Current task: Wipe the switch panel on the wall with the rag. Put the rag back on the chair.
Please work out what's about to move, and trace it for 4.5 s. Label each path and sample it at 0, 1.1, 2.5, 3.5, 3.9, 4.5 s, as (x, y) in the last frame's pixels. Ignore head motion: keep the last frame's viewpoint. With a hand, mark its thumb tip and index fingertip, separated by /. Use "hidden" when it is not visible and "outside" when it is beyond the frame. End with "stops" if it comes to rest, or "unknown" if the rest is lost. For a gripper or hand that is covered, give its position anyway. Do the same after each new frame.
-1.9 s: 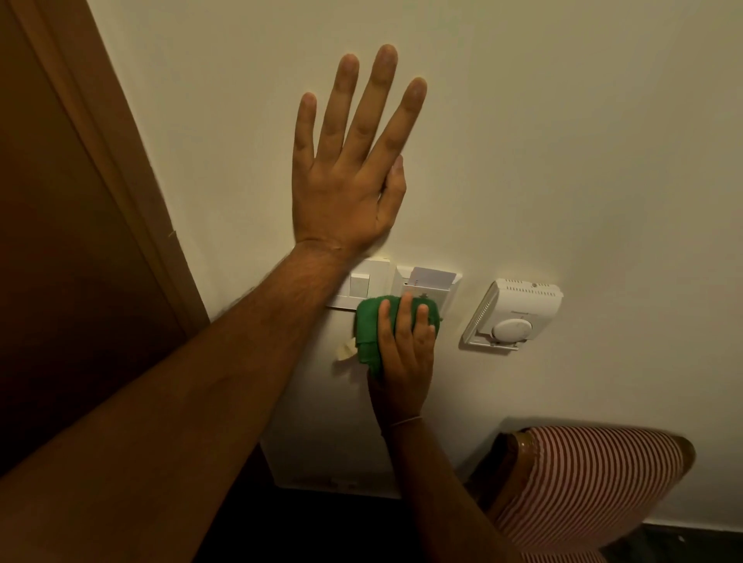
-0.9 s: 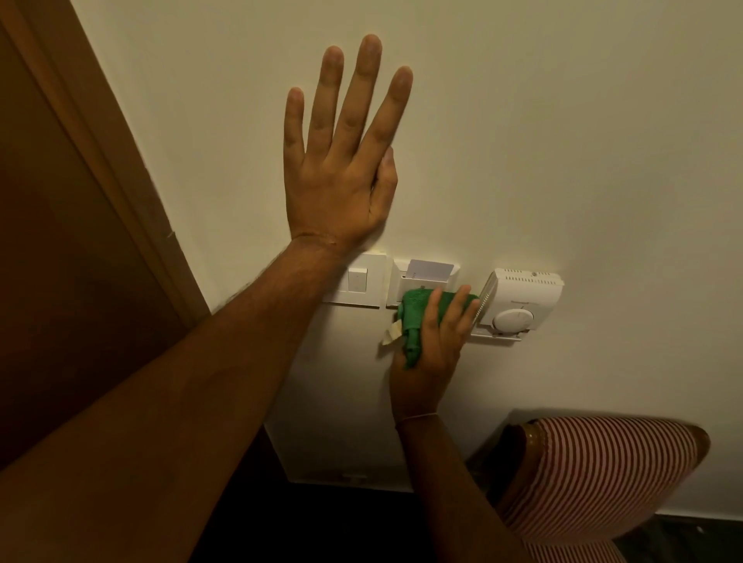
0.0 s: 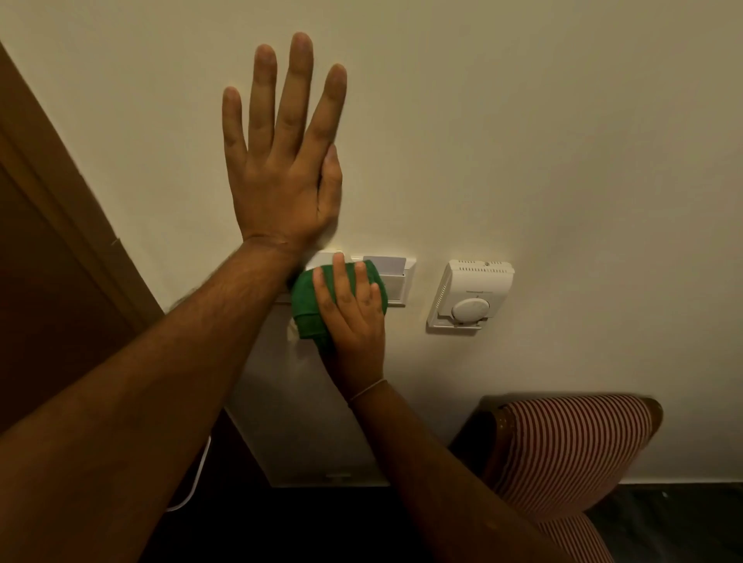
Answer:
green rag with white tag: (334, 298) (331, 305) (343, 327) (445, 163) (545, 222) (520, 537)
left hand: (322, 140)/(313, 64) (323, 140)/(315, 64) (313, 141)/(303, 67) (342, 139)/(323, 36) (453, 263)/(439, 190) (479, 527)/(471, 481)
right hand: (310, 311)/(328, 264) (307, 322)/(324, 273) (327, 334)/(343, 289) (434, 170)/(464, 95) (521, 238)/(574, 168) (523, 547)/(517, 511)

